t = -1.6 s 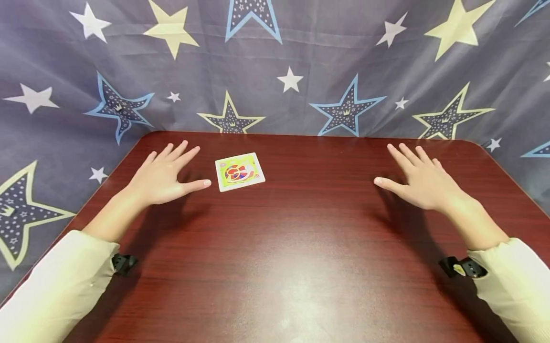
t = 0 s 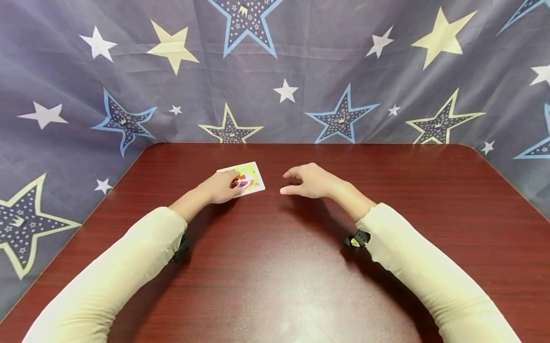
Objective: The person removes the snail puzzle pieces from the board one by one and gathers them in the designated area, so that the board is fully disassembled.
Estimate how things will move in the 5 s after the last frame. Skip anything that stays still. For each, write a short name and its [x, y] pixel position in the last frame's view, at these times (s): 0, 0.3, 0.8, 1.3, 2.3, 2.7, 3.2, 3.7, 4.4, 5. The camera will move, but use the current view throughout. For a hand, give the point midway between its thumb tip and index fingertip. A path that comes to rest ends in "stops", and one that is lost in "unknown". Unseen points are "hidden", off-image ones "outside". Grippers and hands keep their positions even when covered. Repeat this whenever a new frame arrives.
snail puzzle board: [242, 179] [247, 182] [264, 192] [276, 200] [295, 235] stops
yellow-green corner puzzle piece: [247, 167] [247, 167] [247, 167] [247, 167] [247, 167] [247, 167] [247, 167] [247, 167] [312, 223] [311, 222]
left hand: [237, 182] [243, 184] [259, 193] [269, 200] [285, 237] [285, 243] [285, 240] [292, 246] [291, 244] unknown
right hand: [278, 184] [273, 185] [270, 193] [278, 207] [303, 240] [303, 245] [304, 241] [303, 225] stops

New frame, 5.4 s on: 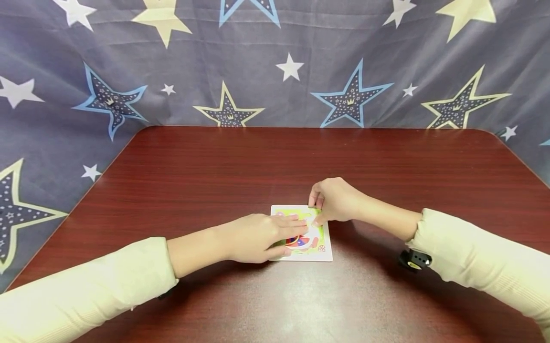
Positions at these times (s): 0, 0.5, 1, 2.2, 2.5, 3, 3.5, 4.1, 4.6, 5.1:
yellow-green corner puzzle piece: [316, 214] [316, 213] [320, 211] [352, 184] [371, 184] [377, 190] [379, 191] stops
right hand: [308, 217] [307, 215] [306, 209] [344, 179] [359, 181] [366, 187] [372, 188] [371, 187] [360, 183] [312, 209]

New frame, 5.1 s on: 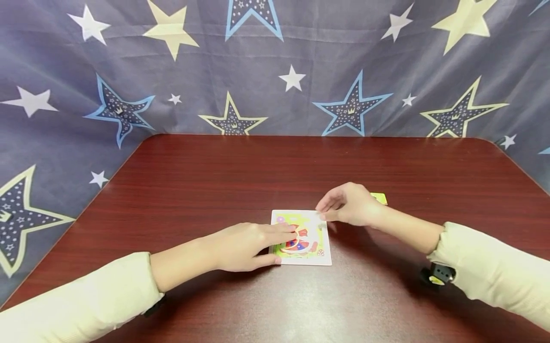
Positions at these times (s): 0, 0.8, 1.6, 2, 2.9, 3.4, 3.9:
green edge puzzle piece with two tabs: [298, 219] [299, 219] [300, 218] [299, 217] [315, 213] [340, 203] [353, 198]
right hand: [315, 215] [299, 222] [295, 217] [294, 217] [310, 210] [334, 200] [347, 194]

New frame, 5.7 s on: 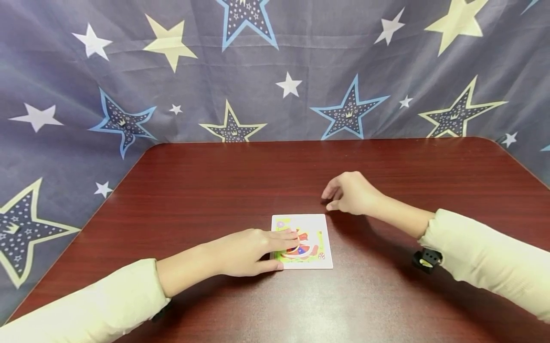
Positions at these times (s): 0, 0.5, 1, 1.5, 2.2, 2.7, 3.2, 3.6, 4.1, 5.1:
snail puzzle board: [301, 241] [291, 241] [282, 241] stops
corner puzzle piece with pink spot: [283, 224] [283, 224] [283, 224] [283, 224] [267, 223] stops
left hand: [286, 253] [278, 253] [266, 253] stops
right hand: [320, 203] [288, 226] [280, 227] [273, 226] [268, 223] [264, 219] [264, 217] [264, 219] [262, 217] [257, 219]

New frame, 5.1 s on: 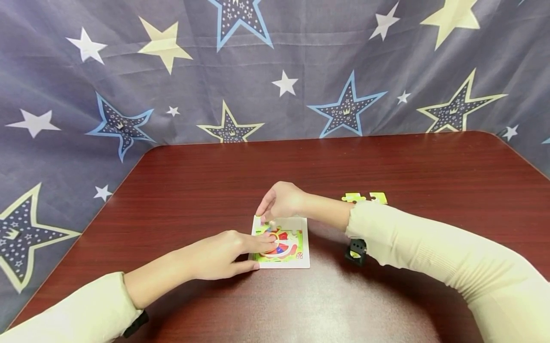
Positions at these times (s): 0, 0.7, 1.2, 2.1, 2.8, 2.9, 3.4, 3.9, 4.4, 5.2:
corner puzzle piece with pink spot: [265, 222] [263, 223] [276, 211] [320, 196] [325, 198] stops
right hand: [255, 219] [255, 218] [271, 206] [312, 192] [320, 194] [320, 195] [321, 197] [322, 197] [312, 200] [290, 237]

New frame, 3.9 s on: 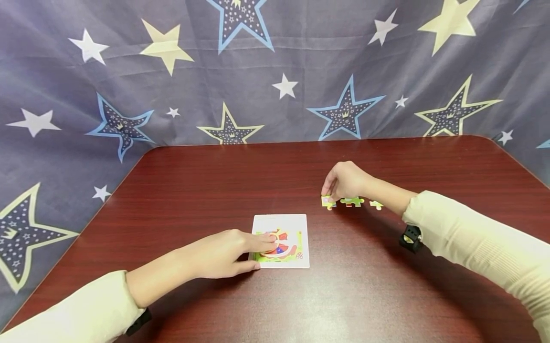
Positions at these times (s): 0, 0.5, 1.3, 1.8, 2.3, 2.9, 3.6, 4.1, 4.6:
white and green puzzle piece with red tab: [295, 239] [295, 239] [295, 239] [297, 238] [296, 237] [296, 234] [299, 229] [318, 226] [348, 224]
left hand: [264, 256] [266, 253] [267, 252] [279, 265] [281, 264] [281, 263] [280, 261] [279, 259] [275, 258]
right hand: [321, 199] [311, 202] [290, 238] [290, 237] [290, 237] [290, 233] [292, 225] [312, 223] [338, 220]

